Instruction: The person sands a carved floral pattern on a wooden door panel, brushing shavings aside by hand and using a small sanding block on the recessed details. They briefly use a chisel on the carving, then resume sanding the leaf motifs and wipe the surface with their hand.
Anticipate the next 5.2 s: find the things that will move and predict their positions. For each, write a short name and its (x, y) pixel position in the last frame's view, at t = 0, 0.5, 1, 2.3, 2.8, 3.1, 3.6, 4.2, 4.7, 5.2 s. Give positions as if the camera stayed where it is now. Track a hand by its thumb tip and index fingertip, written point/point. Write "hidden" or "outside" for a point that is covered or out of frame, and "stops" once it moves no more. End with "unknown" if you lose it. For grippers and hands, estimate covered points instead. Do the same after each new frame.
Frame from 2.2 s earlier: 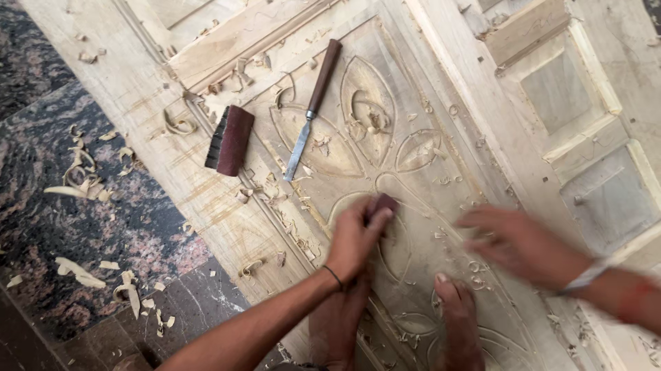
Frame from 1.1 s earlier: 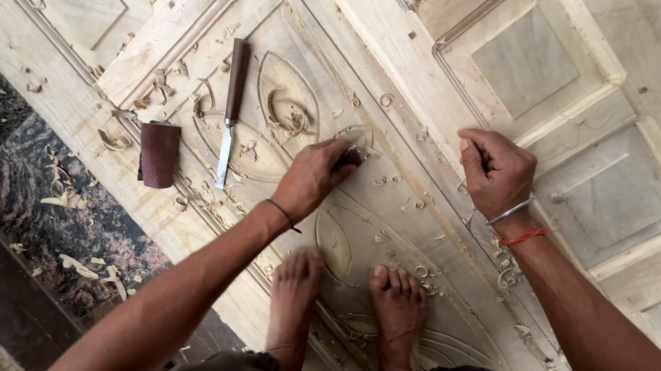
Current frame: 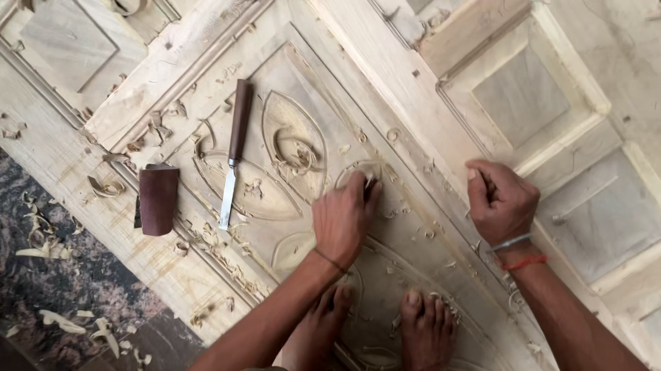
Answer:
small folded piece of maroon sandpaper: (369, 182) (363, 187) (368, 160) (363, 183) (352, 203) (355, 227) (367, 220) (368, 234) (358, 222) (349, 208)
left hand: (383, 180)/(370, 172) (376, 172)/(357, 182) (376, 172)/(360, 169) (369, 184)/(372, 182) (348, 192)/(375, 193) (357, 204)/(370, 202) (373, 224)/(371, 196) (356, 213)/(366, 218) (336, 203)/(365, 217) (363, 208)/(363, 204)
right hand: (474, 169)/(472, 164) (468, 169)/(466, 163) (470, 167)/(467, 159) (477, 161)/(476, 156) (480, 151)/(477, 146) (376, 220)/(372, 206) (387, 215)/(379, 213) (380, 230)/(385, 230) (389, 236)/(371, 221) (378, 239)/(370, 225)

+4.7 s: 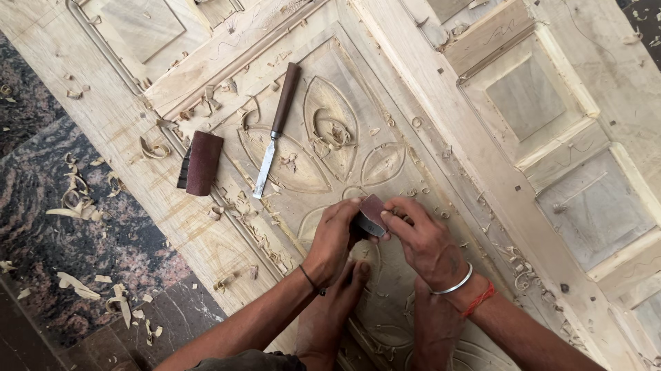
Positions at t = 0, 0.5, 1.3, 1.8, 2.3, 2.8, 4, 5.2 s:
small folded piece of maroon sandpaper: (372, 215) (363, 203) (368, 194) (377, 200) (378, 199) (389, 180) (385, 182) (383, 190)
left hand: (353, 196)/(378, 212) (378, 203)/(376, 201) (372, 196)/(366, 189) (378, 201)/(375, 192) (379, 195)/(376, 187) (386, 183)/(382, 181) (389, 172)/(380, 170) (388, 183)/(383, 180)
right hand: (400, 230)/(385, 214) (391, 231)/(384, 217) (469, 180)/(468, 175) (470, 186)/(466, 179) (479, 176)/(472, 167) stops

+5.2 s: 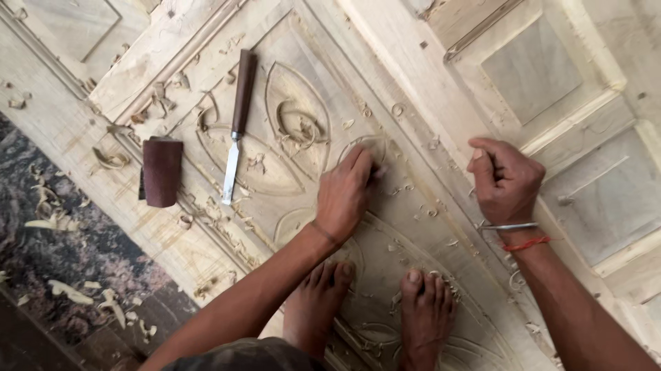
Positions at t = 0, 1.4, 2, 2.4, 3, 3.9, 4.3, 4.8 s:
left hand: (380, 164)/(375, 162) (372, 178)/(367, 167) (368, 178)/(367, 169) (361, 179)/(366, 168) (360, 175)/(368, 164) (360, 177)/(362, 170) (358, 176)/(361, 165) (362, 172)/(369, 164)

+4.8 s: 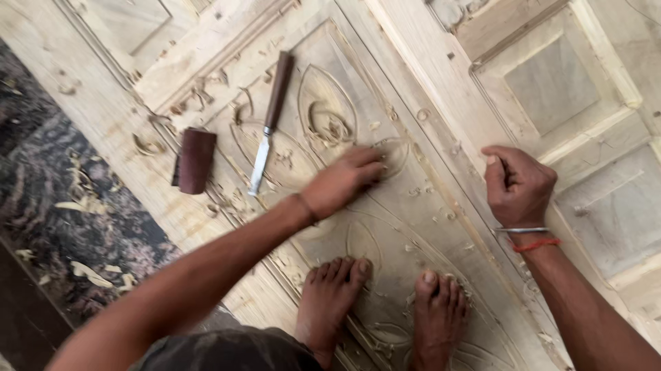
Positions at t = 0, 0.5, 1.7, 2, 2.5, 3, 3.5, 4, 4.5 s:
small folded piece of maroon sandpaper: hidden hidden hidden hidden hidden hidden (361, 163) (408, 200) (441, 166)
left hand: (379, 179)/(386, 171) (374, 179)/(381, 171) (393, 177)/(396, 165) (392, 175)/(397, 160) (391, 169)/(396, 159) (380, 167)/(389, 157) (374, 166)/(362, 165) (407, 224)/(400, 189) (405, 191)/(407, 158)
right hand: (497, 156)/(489, 149) (498, 157)/(490, 149) (497, 157)/(490, 149) (497, 154)/(491, 147) (499, 153)/(493, 145) (502, 153)/(495, 144) (511, 147)/(502, 143) (396, 210)/(405, 204) (435, 166)/(427, 151)

